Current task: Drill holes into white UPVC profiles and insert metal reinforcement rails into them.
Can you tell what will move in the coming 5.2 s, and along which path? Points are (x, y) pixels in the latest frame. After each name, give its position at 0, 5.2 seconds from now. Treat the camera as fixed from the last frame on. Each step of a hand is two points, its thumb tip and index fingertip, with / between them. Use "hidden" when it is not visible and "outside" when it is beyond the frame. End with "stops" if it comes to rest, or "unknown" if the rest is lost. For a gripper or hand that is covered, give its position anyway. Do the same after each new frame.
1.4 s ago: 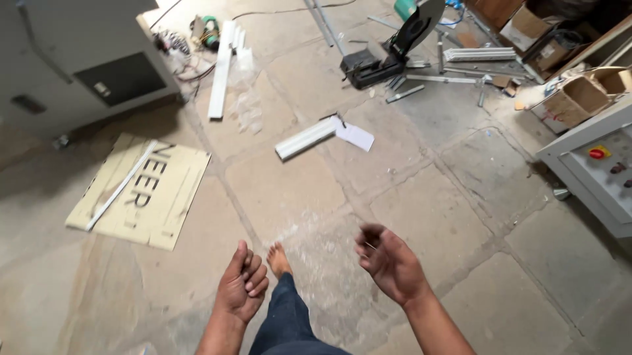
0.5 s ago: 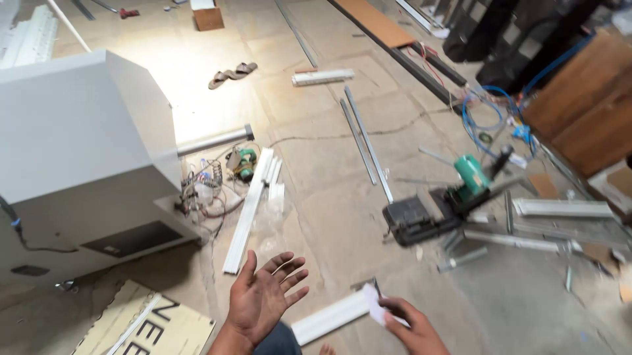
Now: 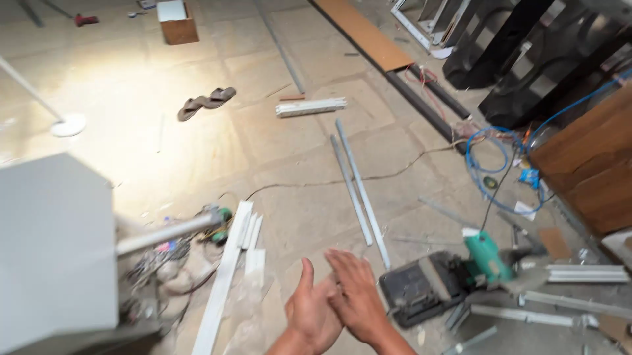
left hand: (303, 257)/(352, 257) outside

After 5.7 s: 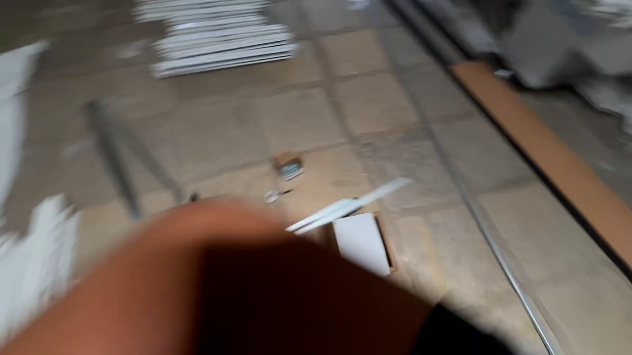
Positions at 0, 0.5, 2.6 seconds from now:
bundle of steel rails: (341, 210) outside outside
right hand: outside/(190, 327) outside outside

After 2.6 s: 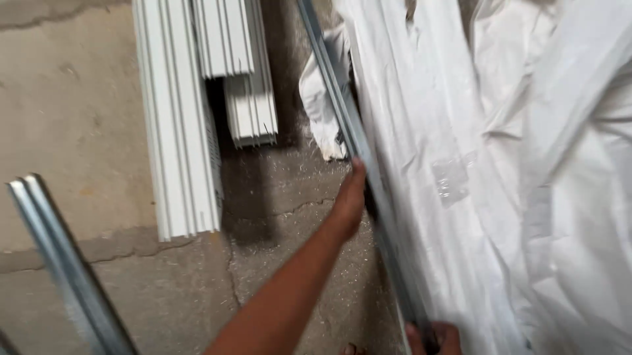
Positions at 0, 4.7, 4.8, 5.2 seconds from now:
steel reinforcement rail: hidden (275, 232) (273, 213) (264, 193)
left hand: (352, 164)/(357, 165) (268, 198)/(278, 208) (264, 195)/(270, 205) (272, 270)/(296, 280)

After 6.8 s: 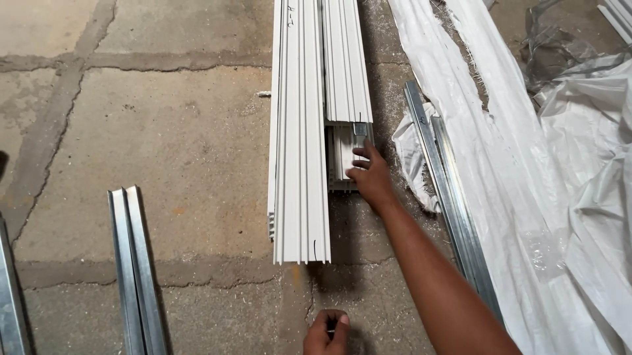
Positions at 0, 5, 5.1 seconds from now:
steel reinforcement rail: (472, 237) (336, 246) (338, 249)
left hand: (341, 317)/(341, 318) (317, 313)/(339, 338) (324, 325)/(339, 348)

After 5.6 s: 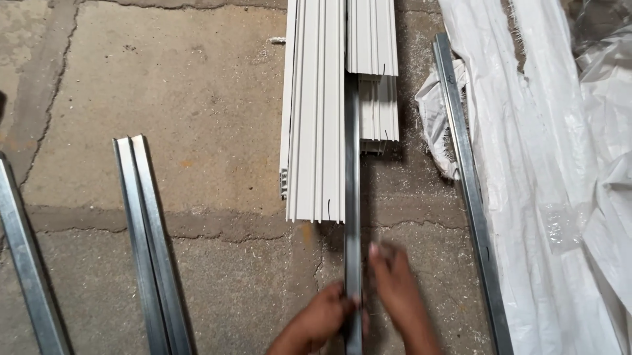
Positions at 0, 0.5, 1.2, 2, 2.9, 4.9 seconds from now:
steel reinforcement rail: (354, 212) (359, 186) (353, 107) (352, 79) hidden hidden
left hand: (362, 297)/(365, 300) (331, 268)/(334, 263) (307, 270)/(296, 259) (315, 278)/(300, 264) (319, 279)/(299, 261) (405, 298)/(403, 303)
right hand: (374, 247)/(384, 244) (357, 297)/(355, 304) (373, 201)/(366, 155) (357, 119)/(359, 97) (454, 256)/(488, 241) unknown

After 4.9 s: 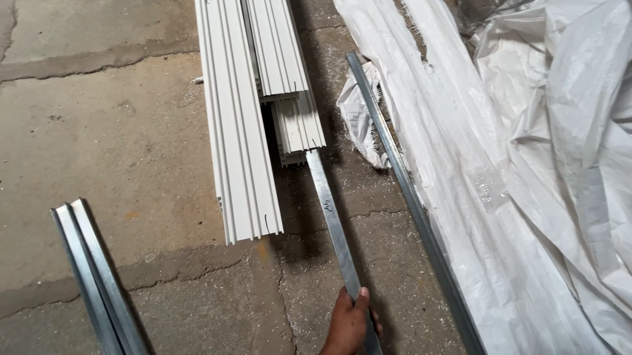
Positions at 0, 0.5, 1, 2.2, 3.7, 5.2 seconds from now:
steel reinforcement rail: (343, 256) (340, 268) (342, 267) (330, 213) hidden hidden
steel reinforcement rail: (415, 205) (415, 205) (415, 205) (415, 205) (415, 205) (331, 254)
left hand: (364, 288)/(365, 294) (350, 270)/(350, 273) (317, 263)/(327, 269) (325, 197)/(323, 200) (308, 277)/(310, 278) (351, 278)/(348, 277)

